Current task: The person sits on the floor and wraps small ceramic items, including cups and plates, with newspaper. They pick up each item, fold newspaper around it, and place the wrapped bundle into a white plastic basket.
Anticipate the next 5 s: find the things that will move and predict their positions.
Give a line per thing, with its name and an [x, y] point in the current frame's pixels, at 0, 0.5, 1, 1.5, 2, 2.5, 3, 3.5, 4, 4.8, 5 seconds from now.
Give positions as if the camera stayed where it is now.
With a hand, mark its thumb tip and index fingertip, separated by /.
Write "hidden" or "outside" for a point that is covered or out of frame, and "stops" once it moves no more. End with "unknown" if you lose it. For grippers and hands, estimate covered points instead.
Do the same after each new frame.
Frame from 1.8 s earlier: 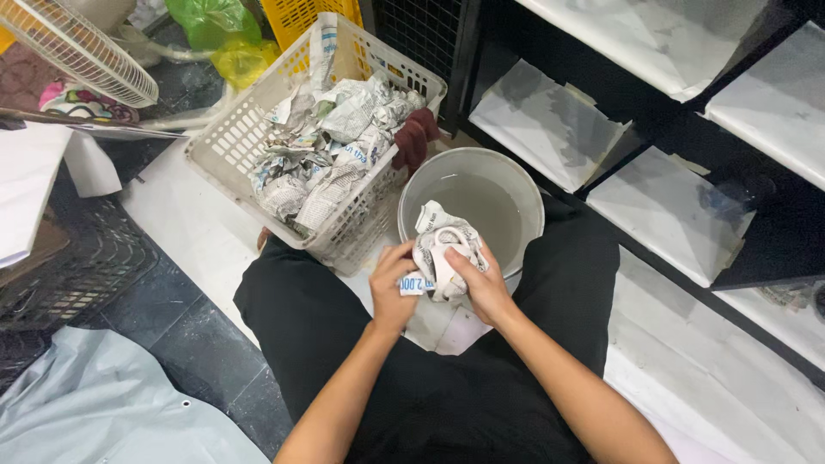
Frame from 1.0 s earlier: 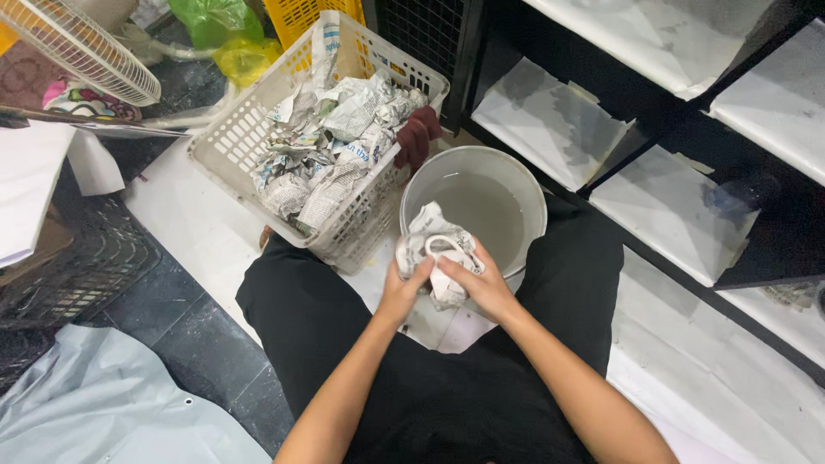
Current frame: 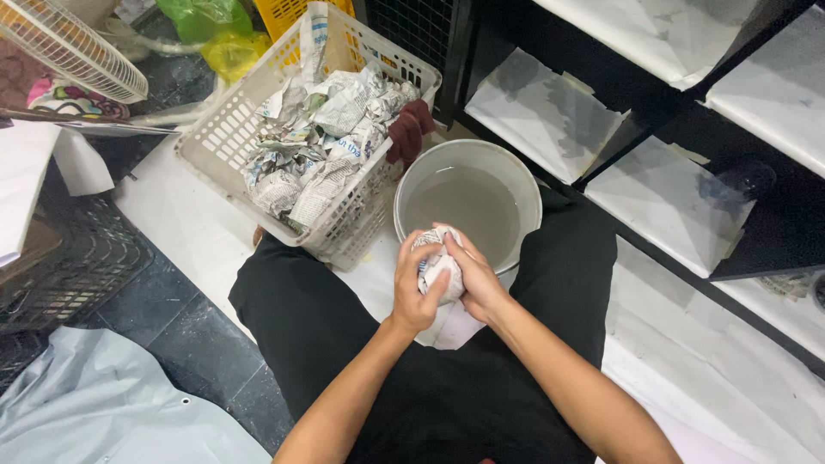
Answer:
white cup wrapped in newspaper: [438, 264] [390, 224] [327, 179] [233, 120] [228, 137] [239, 159] [245, 160] [247, 162] [230, 169] stops
newspaper sheet with colour pictures: hidden hidden hidden hidden hidden hidden [258, 136] [258, 136] [268, 125] [284, 128] [291, 140]
left hand: [446, 274]/[437, 251] [389, 216]/[388, 202] [340, 203]/[308, 141] [239, 132]/[216, 77] [207, 106]/[200, 105] [223, 123]/[232, 136] [243, 142]/[202, 169] [248, 146]/[209, 168] [267, 160]/[258, 153] [288, 141]/[283, 136] [280, 131]/[275, 129]
right hand: [450, 236]/[433, 229] [397, 207]/[390, 207] [334, 155]/[321, 164] [254, 91]/[229, 115] [252, 144]/[244, 145] [274, 175]/[253, 162] [292, 164]/[285, 154] [294, 157]/[272, 138] [272, 134]/[263, 96] [318, 97]/[306, 87] [309, 120]/[297, 104]

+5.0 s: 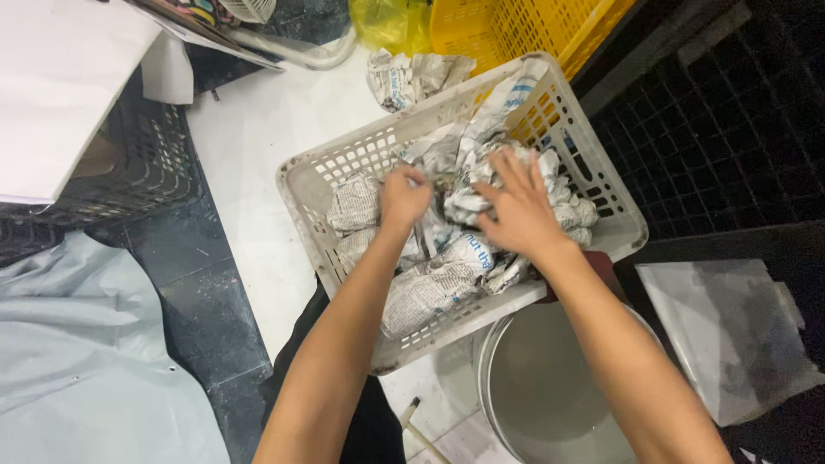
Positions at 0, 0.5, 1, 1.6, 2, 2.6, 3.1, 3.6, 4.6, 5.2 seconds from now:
newspaper sheet with colour pictures: [436, 200] [405, 202] [407, 204] [565, 247] [706, 417] outside outside outside outside outside
left hand: [429, 185]/[423, 175] [377, 205]/[368, 181] [392, 193]/[395, 172] [501, 286]/[505, 255] outside/[690, 373] outside outside outside outside outside
right hand: [482, 215]/[476, 186] [446, 162]/[465, 125] [428, 189]/[428, 144] [628, 260]/[657, 230] [724, 458]/[731, 438] outside outside outside outside outside

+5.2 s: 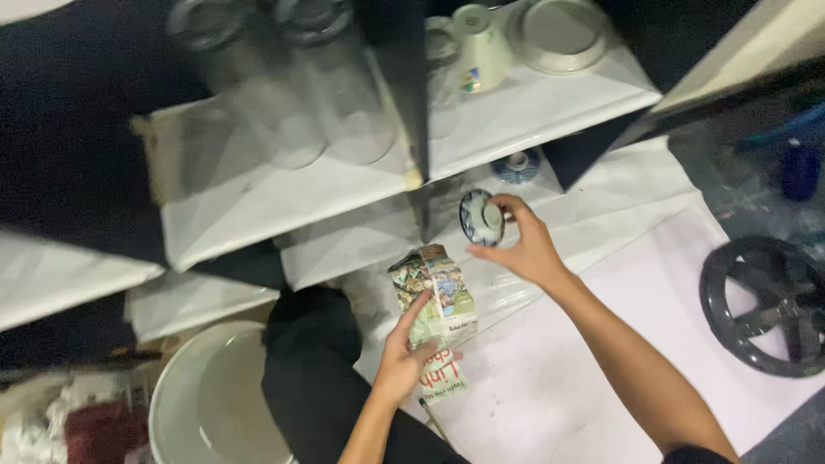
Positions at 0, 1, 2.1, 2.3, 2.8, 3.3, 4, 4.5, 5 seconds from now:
newspaper sheet with colour pictures: [436, 316] outside outside outside outside outside outside outside outside
small blue-and-white ceramic dish: [481, 218] outside outside outside outside outside outside outside outside
left hand: [438, 345]/[430, 291] outside outside outside outside outside outside outside outside
right hand: [472, 252]/[492, 201] outside outside outside outside outside outside outside outside

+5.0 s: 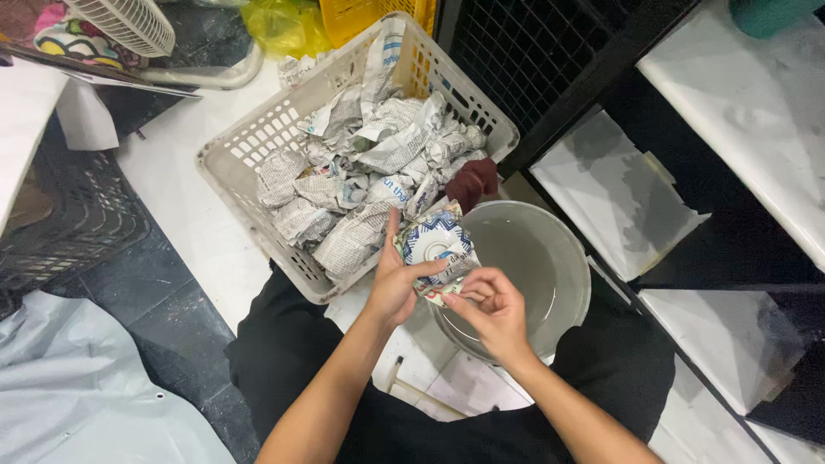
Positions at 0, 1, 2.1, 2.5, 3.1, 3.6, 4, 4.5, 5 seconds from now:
newspaper sheet with colour pictures: [441, 271] [446, 260] [459, 245] [464, 259] [459, 275] [455, 277] [460, 272] [459, 279] [425, 250]
left hand: [441, 266]/[396, 211] [448, 275]/[417, 207] [440, 279]/[425, 214] [456, 282]/[460, 258] [450, 274]/[455, 243] [447, 266]/[451, 244] [441, 257]/[451, 241] [432, 247]/[454, 231] [415, 231]/[416, 214]
right hand: [453, 301]/[464, 281] [461, 289]/[458, 273] [482, 288]/[469, 257] [490, 270]/[485, 252] [476, 277]/[480, 255] [468, 274]/[465, 258] [477, 263]/[486, 264] [479, 264]/[485, 265] [434, 264]/[448, 231]

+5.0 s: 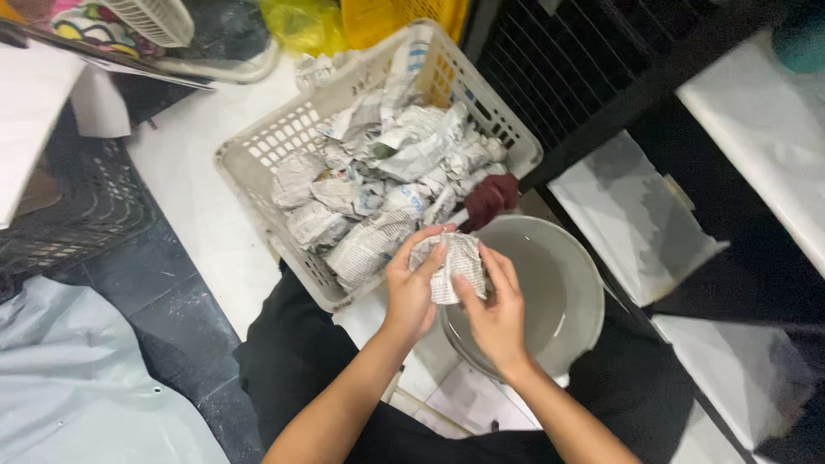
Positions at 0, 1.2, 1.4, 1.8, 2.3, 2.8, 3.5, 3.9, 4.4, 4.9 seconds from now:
newspaper sheet with colour pictures: [452, 267] [298, 184] [294, 185] [290, 177] [296, 174] [289, 182] [296, 177] stops
left hand: [442, 246]/[444, 229] [293, 198]/[277, 182] [294, 204]/[281, 185] [306, 199]/[278, 179] [326, 194]/[291, 172] [340, 191]/[314, 167] [355, 199]/[335, 184] [344, 203]/[326, 194] [345, 196]/[303, 169] [350, 201]/[334, 184]
right hand: [460, 281]/[475, 248] [302, 163]/[275, 150] [299, 181]/[269, 172] [304, 203]/[273, 173] [365, 170]/[365, 159] [356, 149]/[349, 145] [358, 188]/[365, 165] [352, 154]/[349, 149] [354, 142]/[352, 137] [347, 170]/[337, 159]

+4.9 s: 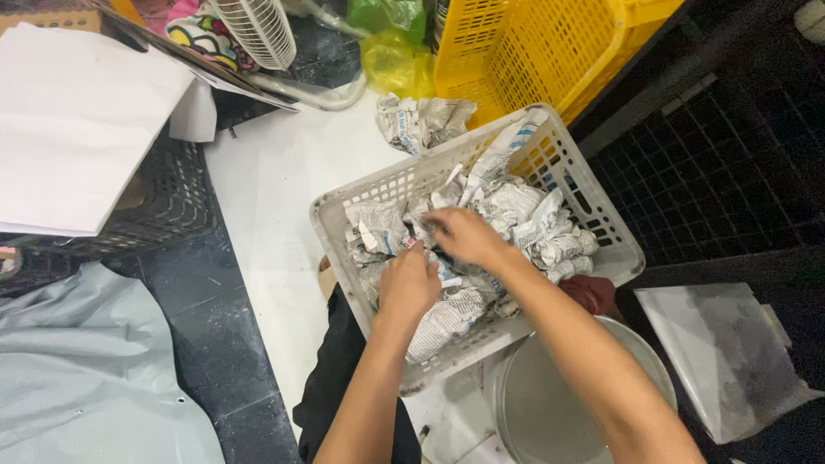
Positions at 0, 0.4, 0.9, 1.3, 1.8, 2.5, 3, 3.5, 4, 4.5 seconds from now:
small crumpled newspaper piece: [570, 246] [570, 246] [570, 246] [570, 246] [549, 258] [661, 426] outside outside [729, 425] [673, 314]
left hand: [435, 268]/[420, 245] [448, 277]/[439, 265] [468, 274]/[451, 275] [484, 291]/[462, 296] [488, 294]/[474, 295] [579, 381]/[586, 329] outside outside [604, 348]/[604, 326] [589, 314]/[596, 292]
right hand: [436, 232]/[426, 217] [515, 200]/[508, 173] [523, 249]/[518, 176] [534, 237]/[572, 195] [541, 261]/[546, 236] [634, 333]/[608, 321] outside outside/[624, 463] [638, 331]/[621, 308] [620, 308]/[596, 298]

